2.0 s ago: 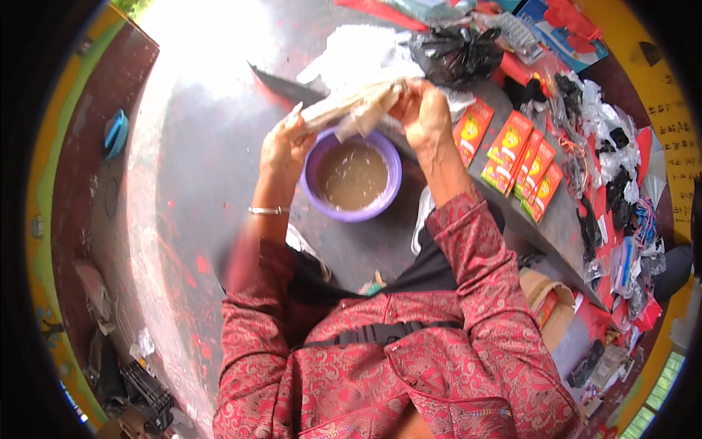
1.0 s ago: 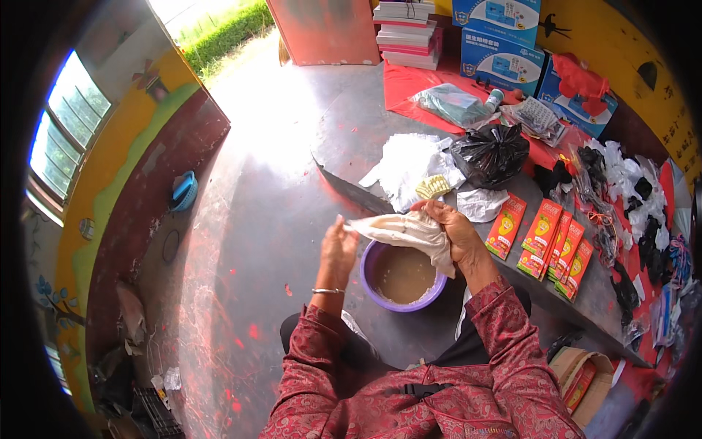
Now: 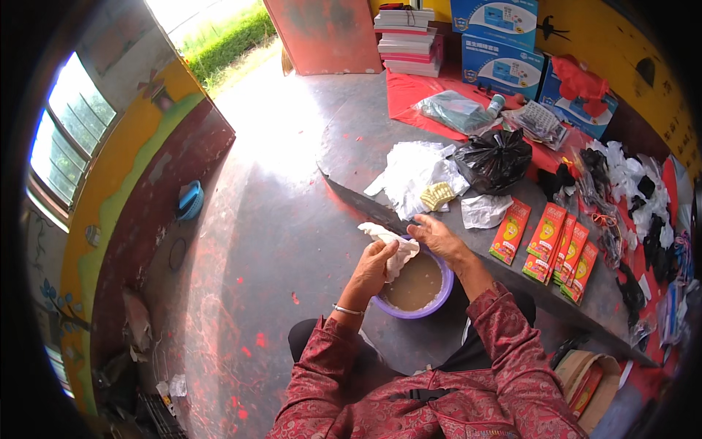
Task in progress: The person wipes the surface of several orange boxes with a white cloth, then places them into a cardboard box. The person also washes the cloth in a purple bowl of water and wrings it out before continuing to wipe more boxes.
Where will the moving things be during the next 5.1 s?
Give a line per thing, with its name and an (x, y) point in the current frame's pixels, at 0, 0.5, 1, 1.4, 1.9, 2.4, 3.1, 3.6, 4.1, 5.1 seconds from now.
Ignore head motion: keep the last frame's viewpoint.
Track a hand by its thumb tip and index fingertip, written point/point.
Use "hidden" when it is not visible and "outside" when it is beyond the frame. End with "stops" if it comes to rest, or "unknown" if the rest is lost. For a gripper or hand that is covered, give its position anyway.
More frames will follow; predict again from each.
white cloth: (393, 247) (410, 243) (401, 246) (391, 238) (401, 246) (407, 295) (403, 265) (397, 270) (406, 269) (397, 269)
left hand: (393, 240)/(401, 244) (388, 246)/(388, 249) (358, 230)/(358, 232) (351, 227)/(350, 231) (375, 247)/(365, 251) (386, 285)/(377, 276) (415, 278)/(403, 261) (398, 273)/(407, 266) (403, 262)/(381, 251) (371, 255)/(402, 251)
right hand: (412, 226)/(409, 227) (435, 219)/(437, 209) (426, 221)/(423, 211) (428, 221)/(433, 219) (424, 224)/(416, 221) (422, 300)/(422, 302) (401, 257)/(398, 261) (405, 255)/(405, 261) (383, 260)/(374, 254) (363, 279)/(363, 261)

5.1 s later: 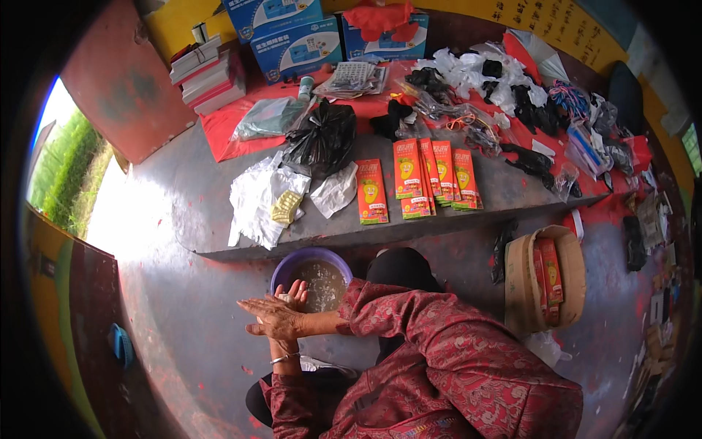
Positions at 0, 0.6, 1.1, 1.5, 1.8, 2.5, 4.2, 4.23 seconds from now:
left hand: (257, 302)/(279, 281) (245, 302)/(266, 286) (262, 302)/(272, 282) (286, 302)/(279, 290) (289, 301)/(287, 295) (289, 303)/(285, 299) (283, 298)/(281, 292) (280, 296)/(279, 290)
right hand: (268, 325)/(258, 310) (267, 317)/(259, 297) (270, 315)/(263, 297) (256, 305)/(251, 285) (260, 301)/(268, 296) (266, 308)/(273, 306) (264, 306)/(269, 299) (264, 304)/(268, 296)

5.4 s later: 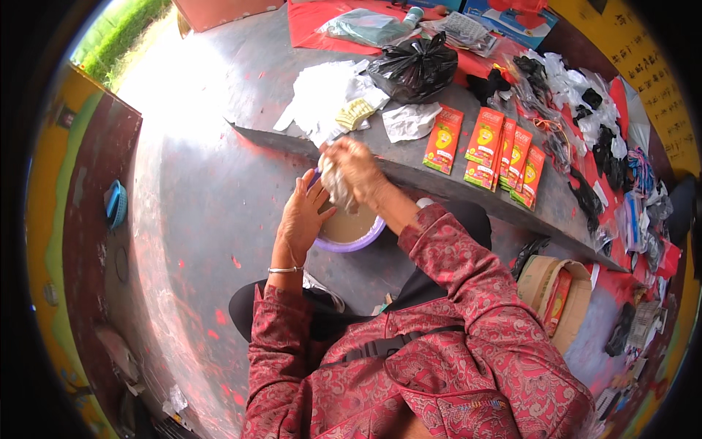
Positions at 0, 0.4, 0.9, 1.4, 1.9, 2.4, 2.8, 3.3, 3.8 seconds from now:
white cloth: (336, 184) (321, 193) (335, 169) (328, 186) (297, 187) (302, 167) (309, 182) (316, 187) (333, 156)
left hand: (309, 186)/(318, 175) (300, 182)/(303, 189) (270, 185)/(275, 192) (301, 185)/(321, 179) (279, 180)/(298, 170) (275, 181)/(306, 166) (279, 178)/(293, 171) (303, 180)/(312, 180) (270, 191)/(276, 192)
right hand: (323, 147)/(326, 153) (307, 173)/(320, 172) (334, 130)/(332, 137) (302, 181)/(307, 194) (295, 198)/(297, 182) (323, 155)/(315, 161) (318, 163)/(309, 171) (305, 178)/(305, 179) (346, 129)/(344, 121)

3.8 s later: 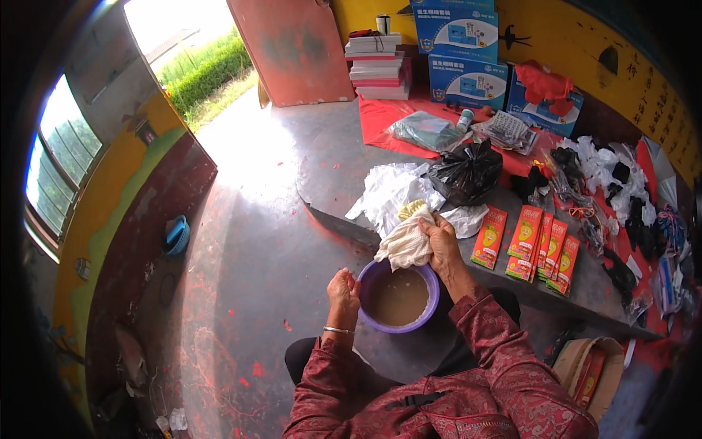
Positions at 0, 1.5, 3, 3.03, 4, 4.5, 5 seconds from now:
white cloth: (405, 243) (400, 268) (483, 224) (500, 232) (557, 275) (549, 299) (572, 308)
flat orange box with mango cartoon: (553, 249) (553, 249) (553, 249) (553, 249) (562, 247) (562, 257) (585, 266)
left hand: (346, 263)/(351, 265) (395, 276)/(401, 264) (380, 268)/(370, 256) (378, 268)/(372, 258) (415, 283)/(415, 280) (445, 268)/(443, 264) (454, 274)/(455, 273)
right hand: (418, 222)/(416, 216) (406, 231)/(405, 241) (500, 198)/(497, 202) (514, 201)/(511, 206) (555, 277)/(560, 275) (565, 284)/(565, 286) (585, 293)/(585, 293)

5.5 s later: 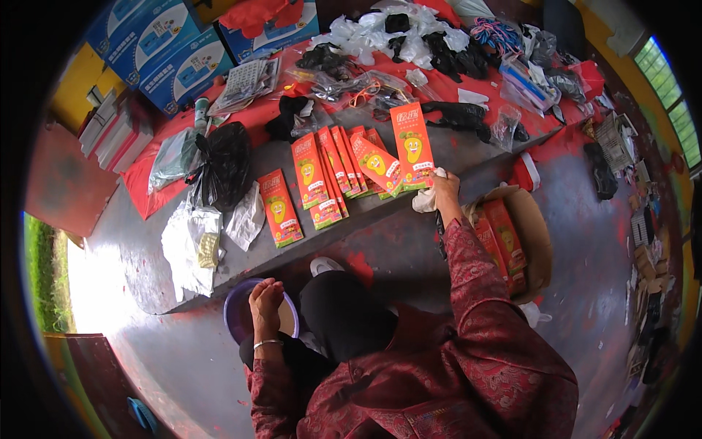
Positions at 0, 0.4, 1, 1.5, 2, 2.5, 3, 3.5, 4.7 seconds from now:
white cloth: (427, 196) (426, 193) (431, 213) (347, 243) (355, 244) (394, 217) (385, 223) (382, 218) (393, 210)
flat orange box with mango cartoon: (412, 146) (410, 142) (420, 91) (286, 121) (282, 159) (339, 152) (341, 155) (340, 166) (363, 176)
left hand: (271, 284)/(274, 280) (272, 287)/(274, 281) (260, 271)/(269, 268) (250, 204)/(282, 173) (299, 187)/(294, 173) (333, 169)/(340, 163) (342, 170)/(352, 164) (335, 182)/(340, 183) (336, 178)/(334, 169)
right hand: (429, 172)/(431, 171) (433, 164)/(437, 163) (447, 165)/(434, 164) (346, 187)/(341, 186) (324, 207)/(330, 203) (371, 188)/(374, 183) (356, 187)/(375, 173) (359, 182)/(372, 173) (374, 164)/(368, 169)

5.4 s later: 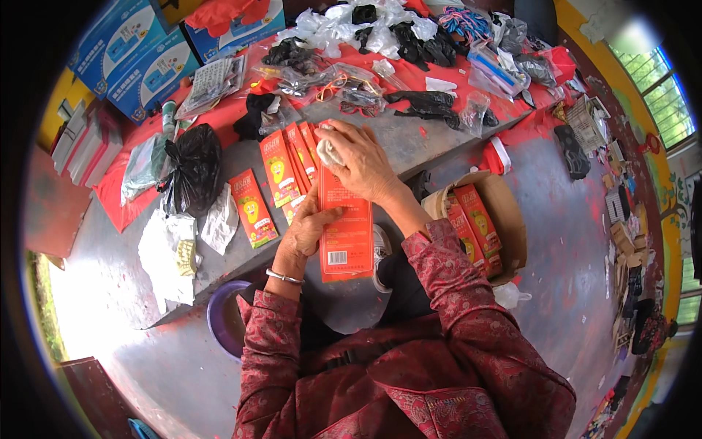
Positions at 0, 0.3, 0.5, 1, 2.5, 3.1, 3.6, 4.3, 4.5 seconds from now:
white cloth: (331, 154) (343, 196) (405, 115) (378, 146) (354, 167) (330, 147) (383, 171) (295, 237) (374, 131)
flat orange box with mango cartoon: (344, 214) (315, 194) (334, 199) (317, 191) (300, 168) (346, 186) (337, 175) (296, 178) (310, 183)
left hand: (342, 209)/(337, 174) (311, 195)/(305, 164) (327, 204)/(323, 171) (311, 191)/(307, 172) (266, 175)/(282, 153) (340, 226)/(332, 174) (324, 221)/(324, 178) (273, 188)/(305, 171) (277, 188)/(322, 164)
right hand: (329, 156)/(327, 126) (341, 189)/(331, 172) (389, 111)/(389, 96) (377, 142)/(367, 136) (338, 178)/(333, 167) (330, 150)/(325, 135) (380, 131)/(372, 142) (290, 244)/(285, 225) (371, 121)/(361, 120)

